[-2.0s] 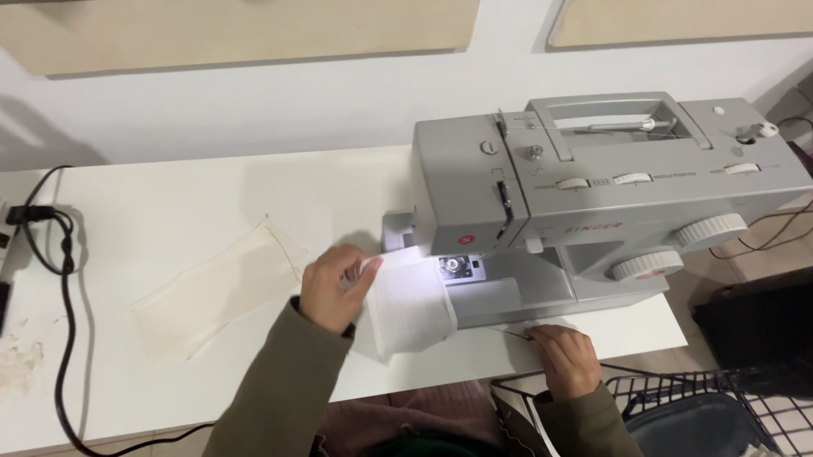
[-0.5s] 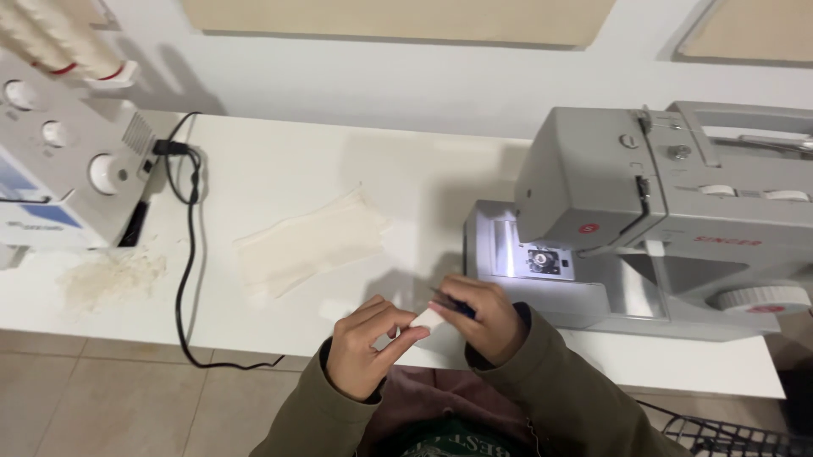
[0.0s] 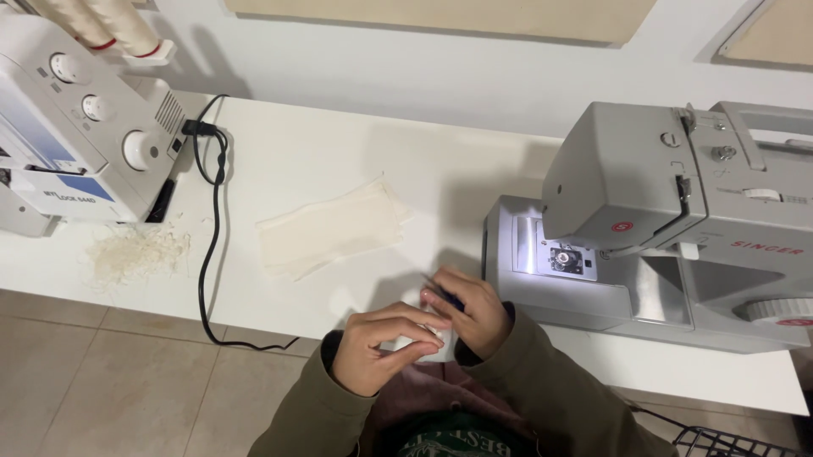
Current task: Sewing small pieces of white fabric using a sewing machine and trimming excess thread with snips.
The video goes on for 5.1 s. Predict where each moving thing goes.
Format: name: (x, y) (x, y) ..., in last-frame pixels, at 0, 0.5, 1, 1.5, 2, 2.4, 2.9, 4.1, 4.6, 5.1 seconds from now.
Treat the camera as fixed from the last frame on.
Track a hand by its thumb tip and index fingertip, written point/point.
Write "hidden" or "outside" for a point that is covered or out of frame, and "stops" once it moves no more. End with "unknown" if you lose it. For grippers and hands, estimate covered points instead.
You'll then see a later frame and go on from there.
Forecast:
small white fabric piece: (429, 338) (430, 309) (420, 309) (423, 332) (410, 349) (417, 336) (407, 355) (422, 351) (442, 339) (444, 342)
dark thread snips: (445, 296) (437, 336) (431, 340) (496, 326) (473, 331) (479, 317) (466, 321) (453, 367) (450, 374) (449, 376)
left hand: (434, 348)/(433, 342) (416, 349)/(413, 346) (414, 352)/(409, 348) (395, 381)/(388, 387) (354, 369)/(352, 378) (225, 252)/(222, 247) (410, 321)/(413, 293) (409, 332)/(417, 319) (417, 341)/(426, 329) (417, 344)/(425, 332)
right hand: (428, 298)/(434, 295) (439, 347)/(444, 323) (435, 353)/(438, 332) (468, 333)/(474, 300) (441, 352)/(436, 344) (448, 324)/(438, 320) (433, 337)/(430, 324) (473, 351)/(452, 379) (462, 359)/(436, 387) (460, 362)/(437, 391)

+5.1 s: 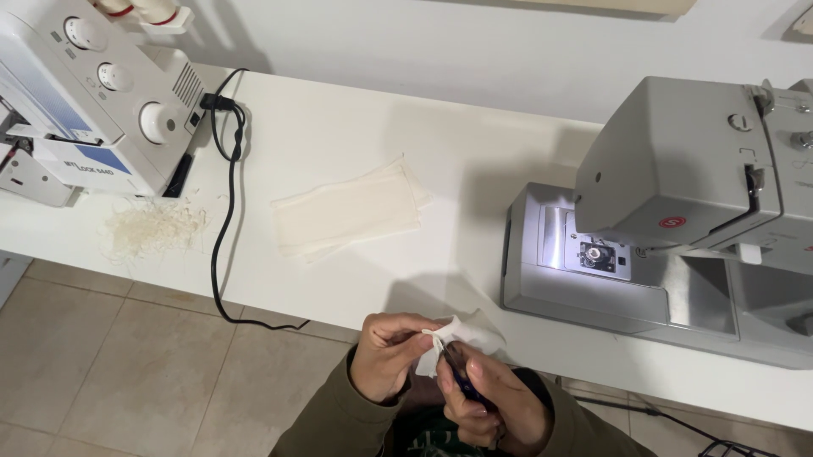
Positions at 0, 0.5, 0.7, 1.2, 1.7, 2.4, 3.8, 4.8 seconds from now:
small white fabric piece: (457, 336) (456, 340) (459, 340) (461, 338) (461, 340) (443, 351) (446, 340) (444, 359)
dark thread snips: (461, 372) (464, 370) (465, 369) (462, 364) (463, 364) (471, 349) (479, 305) (481, 332)
left hand: (430, 337)/(439, 325) (438, 342)/(445, 330) (440, 346)/(445, 334) (442, 348)/(447, 338) (442, 348)/(447, 340) (438, 332)/(445, 328) (442, 336)/(433, 325) (440, 337)/(433, 329)
right hand: (474, 359)/(448, 387) (476, 352)/(454, 384) (475, 351)/(462, 383) (474, 354)/(464, 386) (474, 354)/(464, 387) (490, 347)/(475, 371) (453, 307)/(455, 305) (464, 346)/(479, 320)

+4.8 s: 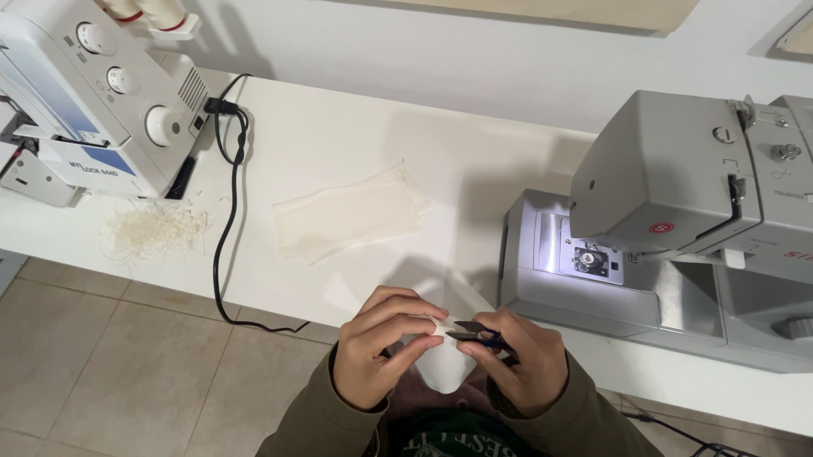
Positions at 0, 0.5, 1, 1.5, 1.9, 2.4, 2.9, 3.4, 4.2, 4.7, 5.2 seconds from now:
small white fabric piece: (445, 361) (445, 361) (447, 362) (450, 363) (449, 365) (450, 368) (450, 349) (460, 302) (491, 348) stops
dark thread snips: (480, 335) (480, 337) (465, 333) (464, 333) (462, 336) (463, 340) (535, 271) (564, 280) stops
left hand: (440, 340)/(434, 332) (444, 345)/(436, 336) (446, 344)/(439, 333) (449, 343)/(444, 333) (450, 347)/(447, 336) (449, 348)/(450, 339) (434, 332)/(430, 325) (419, 291)/(425, 264) (488, 335)/(482, 325) (495, 329)/(487, 324) (496, 325)/(496, 317)
right hand: (463, 349)/(478, 323) (462, 351)/(477, 325) (459, 343)/(477, 329) (461, 341)/(473, 327) (460, 345)/(470, 328) (456, 350)/(470, 332) (534, 292)/(532, 274) (492, 347)/(500, 290) (494, 349)/(492, 334) (513, 325)/(522, 315) (504, 330)/(512, 317)

